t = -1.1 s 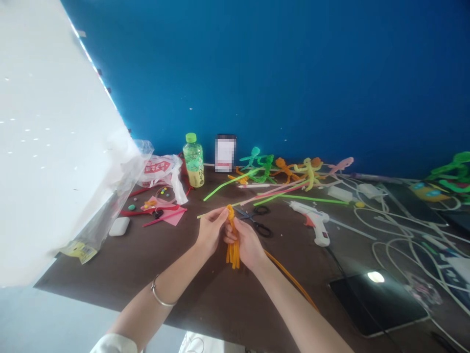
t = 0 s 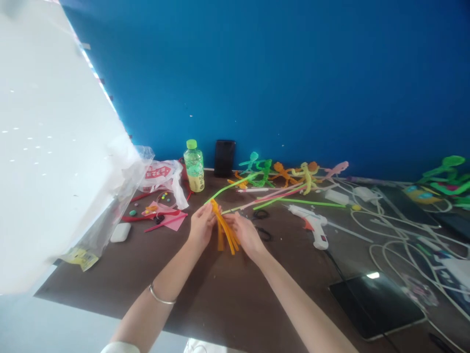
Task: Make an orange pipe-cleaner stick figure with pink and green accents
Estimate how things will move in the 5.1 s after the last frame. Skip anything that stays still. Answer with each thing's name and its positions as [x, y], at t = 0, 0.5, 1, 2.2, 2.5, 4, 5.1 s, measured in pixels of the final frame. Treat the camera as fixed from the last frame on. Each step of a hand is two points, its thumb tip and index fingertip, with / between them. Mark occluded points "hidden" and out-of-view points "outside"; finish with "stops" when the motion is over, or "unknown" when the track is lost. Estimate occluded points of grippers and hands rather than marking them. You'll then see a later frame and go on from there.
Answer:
orange pipe-cleaner figure: [222, 226] [214, 226] [219, 237] [224, 237] [224, 236] [224, 236] [221, 234]
long orange pipe cleaner: [283, 274] [283, 275] [283, 275] [283, 275] [283, 275] [283, 275] [239, 228]
white hot glue gun: [312, 223] [312, 223] [312, 223] [266, 215] [264, 215] [266, 215] [321, 224]
left hand: [213, 205]/[215, 205] [209, 201]/[212, 202] [224, 210]/[226, 210] [227, 214]/[228, 210] [228, 215]/[228, 210] [228, 214]/[228, 210] [223, 211]/[224, 207]
right hand: [233, 212]/[226, 218] [229, 168]/[226, 156] [241, 228]/[239, 228] [264, 228]/[269, 223] [262, 228]/[267, 221] [266, 229]/[268, 218] [248, 234]/[247, 238]

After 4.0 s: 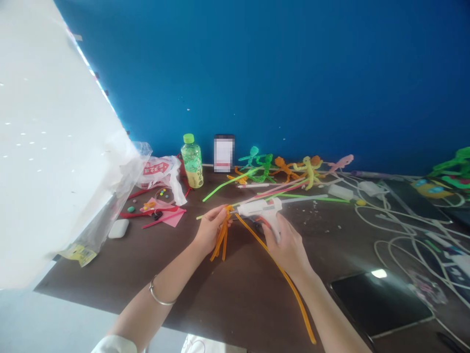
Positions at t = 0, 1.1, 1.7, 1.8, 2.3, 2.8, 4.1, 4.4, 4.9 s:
long orange pipe cleaner: [282, 270] [238, 224] [312, 239] [308, 238] [296, 240] [295, 239] [290, 238] stops
white hot glue gun: [265, 210] [323, 218] stops
right hand: [266, 225]/[268, 214] [248, 230]/[246, 234] [260, 215]/[255, 217] [264, 210]/[259, 210] [254, 218]/[250, 216] [253, 218]/[249, 219] [250, 223]/[245, 223] stops

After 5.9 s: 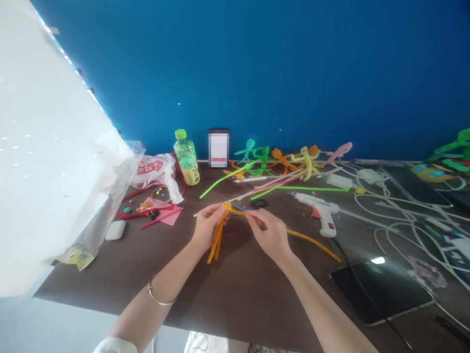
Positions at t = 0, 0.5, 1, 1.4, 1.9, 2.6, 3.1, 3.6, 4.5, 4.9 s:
right hand: [250, 216]/[246, 216] [250, 216]/[246, 217] [252, 216]/[247, 216] [248, 219]/[243, 217] [250, 219]/[243, 217] [249, 219]/[242, 217] [250, 219]/[243, 217] [249, 220]/[242, 217] [247, 221]/[241, 218] [243, 224]/[240, 220]

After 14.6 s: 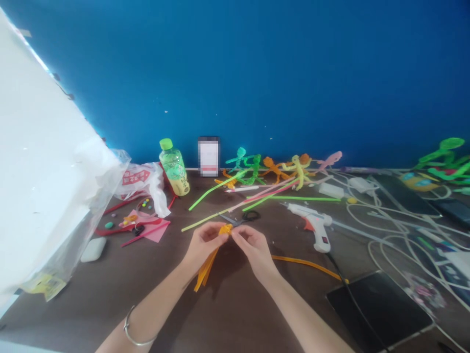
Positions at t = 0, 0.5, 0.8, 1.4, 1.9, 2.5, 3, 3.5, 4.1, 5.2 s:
orange pipe-cleaner figure: [211, 255] [211, 253] [211, 254] [209, 257] [210, 256] [213, 253] [213, 254] [223, 239] [220, 241] [227, 233]
left hand: [226, 235]/[225, 227] [225, 233]/[226, 228] [222, 227]/[225, 239] [225, 230]/[226, 238] [223, 228]/[226, 242] [224, 231]/[226, 237] [223, 232]/[224, 245] [231, 240]/[227, 248] [223, 230]/[226, 244] [223, 237]/[225, 240]

